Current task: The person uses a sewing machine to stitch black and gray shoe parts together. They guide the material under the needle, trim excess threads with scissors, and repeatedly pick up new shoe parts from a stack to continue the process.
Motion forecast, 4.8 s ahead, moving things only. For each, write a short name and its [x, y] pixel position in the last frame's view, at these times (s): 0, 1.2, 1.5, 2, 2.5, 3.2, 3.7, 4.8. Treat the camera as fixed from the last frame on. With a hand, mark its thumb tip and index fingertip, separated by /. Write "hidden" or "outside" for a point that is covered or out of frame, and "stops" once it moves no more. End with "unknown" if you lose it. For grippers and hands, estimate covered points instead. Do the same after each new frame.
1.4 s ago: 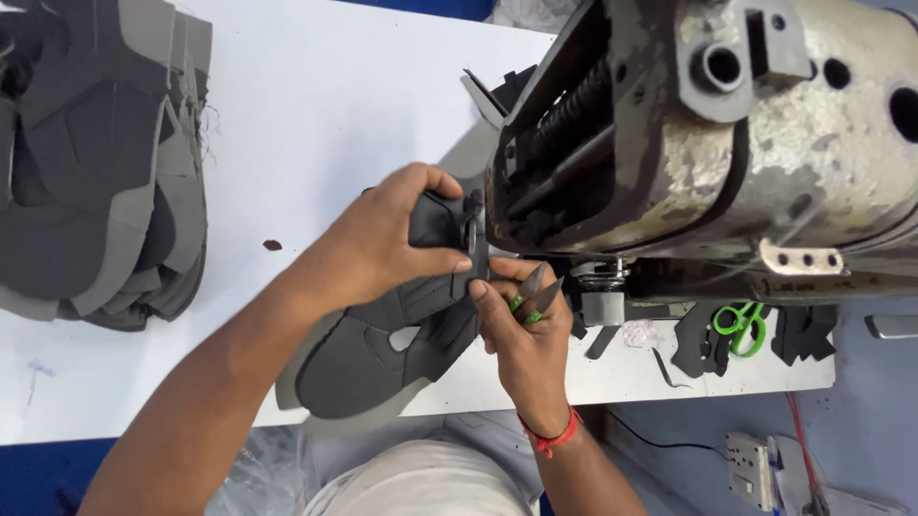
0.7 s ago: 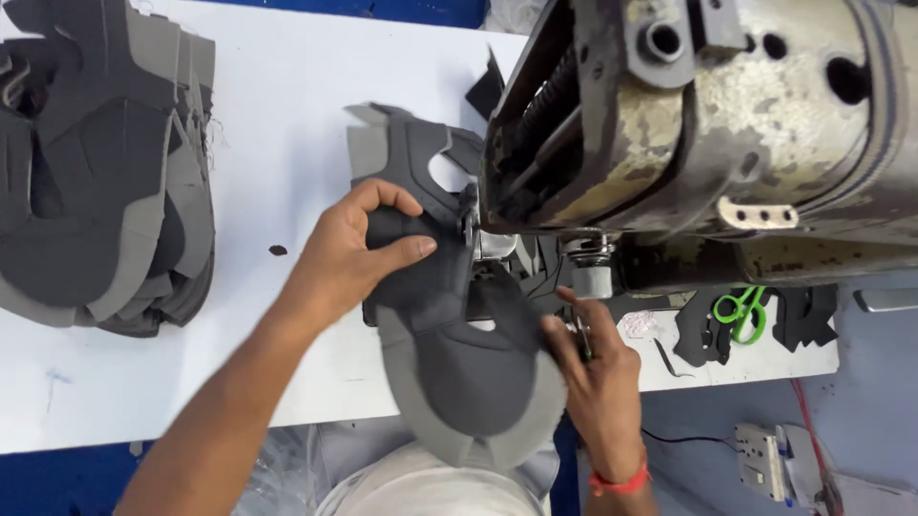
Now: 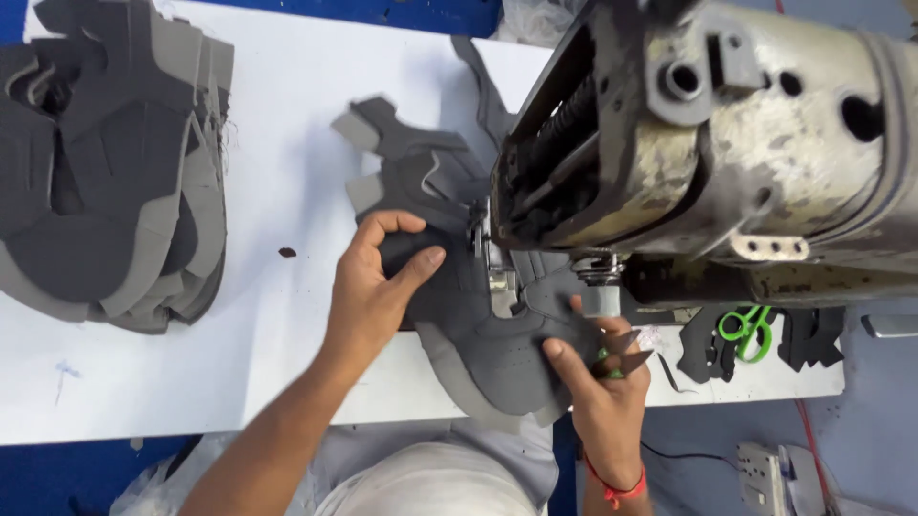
green-handled thread snips: [617, 358] [508, 393] [377, 331] [400, 357] [408, 342] [452, 440] [521, 445] [557, 332]
black and gray shoe upper: [486, 95] [276, 148] [262, 165] [261, 181] [285, 197] [259, 54] hidden hidden
black and gray shoe upper: [466, 287] [525, 359] [525, 359] [525, 359] [525, 359] [525, 359] [431, 341] [468, 319]
left hand: [443, 257]/[426, 234] [256, 238]/[236, 196] [266, 273]/[251, 241] [272, 303]/[255, 268] [316, 331]/[293, 294] [217, 181]/[310, 181] [314, 264]/[317, 234] [460, 362]/[447, 284]
right hand: [552, 345]/[572, 313] [474, 392]/[500, 350] [333, 337]/[384, 308] [358, 358]/[404, 351] [359, 343]/[412, 312] [421, 446]/[444, 428] [481, 429]/[504, 415] [512, 325]/[527, 286]

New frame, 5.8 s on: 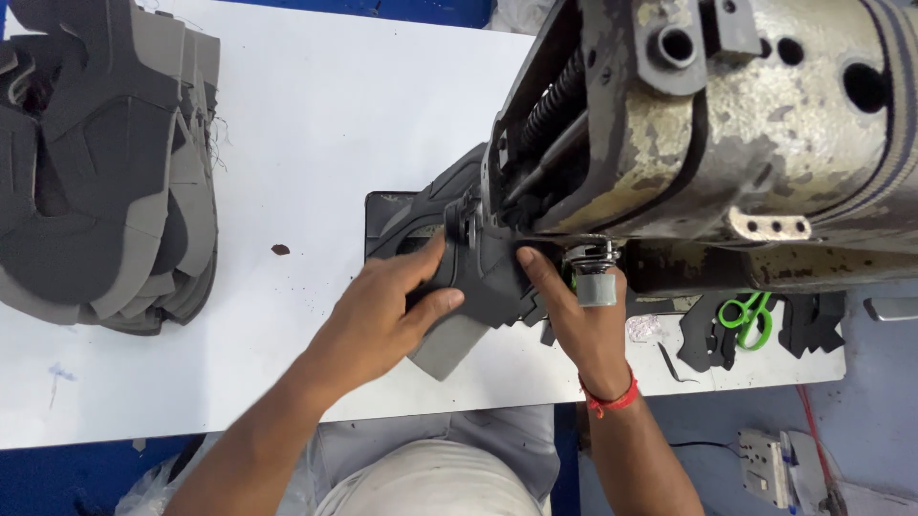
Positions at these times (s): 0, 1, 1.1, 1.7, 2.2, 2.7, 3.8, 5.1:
green-handled thread snips: [567, 295] [569, 298] [562, 298] [562, 301] [556, 292] [548, 345] [525, 398] [421, 445]
black and gray shoe upper: [480, 265] [488, 252] [480, 256] [462, 257] [455, 205] [429, 198] [418, 216] [418, 216]
black and gray shoe upper: [86, 179] [86, 179] [86, 179] [86, 179] [86, 179] [86, 179] [86, 179] [134, 383]
black Y-shaped overlay piece: hidden hidden hidden hidden hidden hidden [455, 370] [374, 440]
left hand: [464, 296]/[447, 235] [466, 296]/[458, 234] [470, 304]/[454, 260] [431, 248]/[440, 285] [442, 194]/[448, 229] [425, 218]/[438, 249] [423, 369]/[447, 350] outside
right hand: [526, 255]/[530, 244] [535, 270]/[532, 252] [529, 272]/[526, 254] [526, 273]/[525, 250] [523, 262]/[523, 235] [528, 332]/[527, 317] [482, 382]/[480, 357] [387, 470]/[373, 443]

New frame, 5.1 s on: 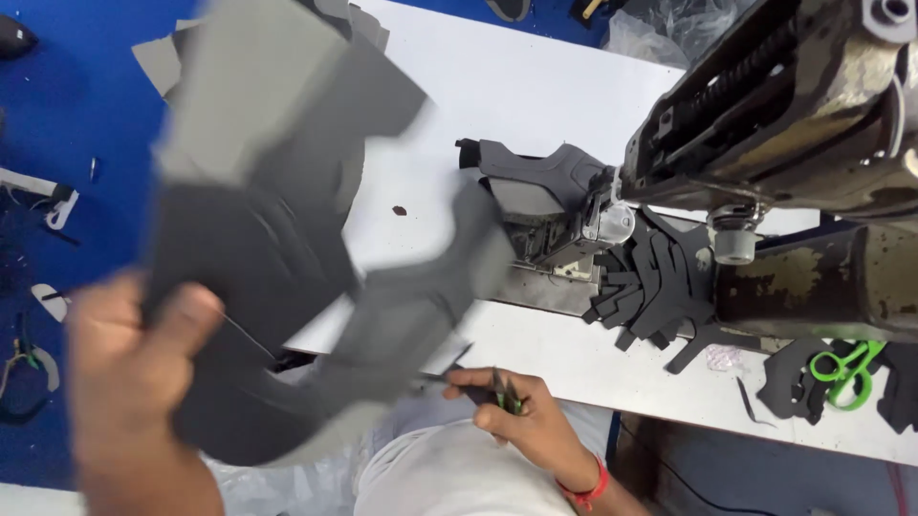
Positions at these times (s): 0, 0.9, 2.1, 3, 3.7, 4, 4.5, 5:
green-handled thread snips: [505, 394] outside [652, 383] [645, 368] [663, 375] [734, 394] [650, 374] [616, 355]
black and gray shoe upper: [294, 272] [568, 339] [558, 354] [553, 351] [548, 346] [545, 342] [541, 347] [539, 352]
black Y-shaped overlay piece: [462, 381] [732, 394] [557, 298] [556, 296] [535, 291] [531, 292] stops
left hand: [207, 294]/[211, 263] [568, 339]/[561, 301] [547, 319]/[542, 308] [545, 313]/[539, 308] [550, 328]/[539, 309] stops
right hand: [473, 409]/[458, 387] [754, 454]/[784, 439] [616, 364]/[604, 340] [598, 353]/[597, 343] [626, 366]/[623, 352] [707, 377]/[690, 359] [623, 359]/[607, 341] [582, 347]/[567, 327]

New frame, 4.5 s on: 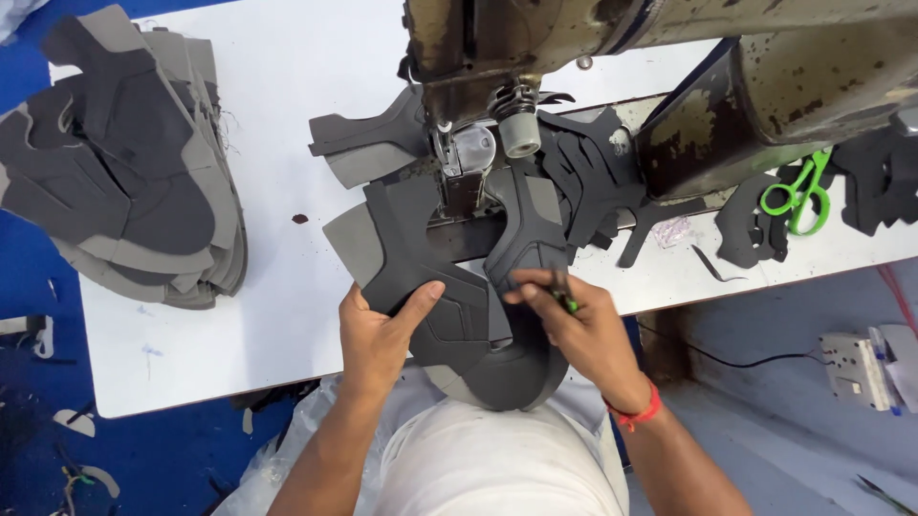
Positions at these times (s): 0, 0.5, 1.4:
green-handled thread snips: [564, 292] [517, 288] [577, 332]
black and gray shoe upper: [468, 304] [458, 311] [495, 303]
black Y-shaped overlay piece: [413, 258] [409, 264] [472, 284]
left hand: [435, 286]/[421, 271] [432, 291]/[420, 274] [447, 284]/[444, 260]
right hand: [531, 288]/[515, 276] [477, 293]/[466, 278] [529, 320]/[536, 303]

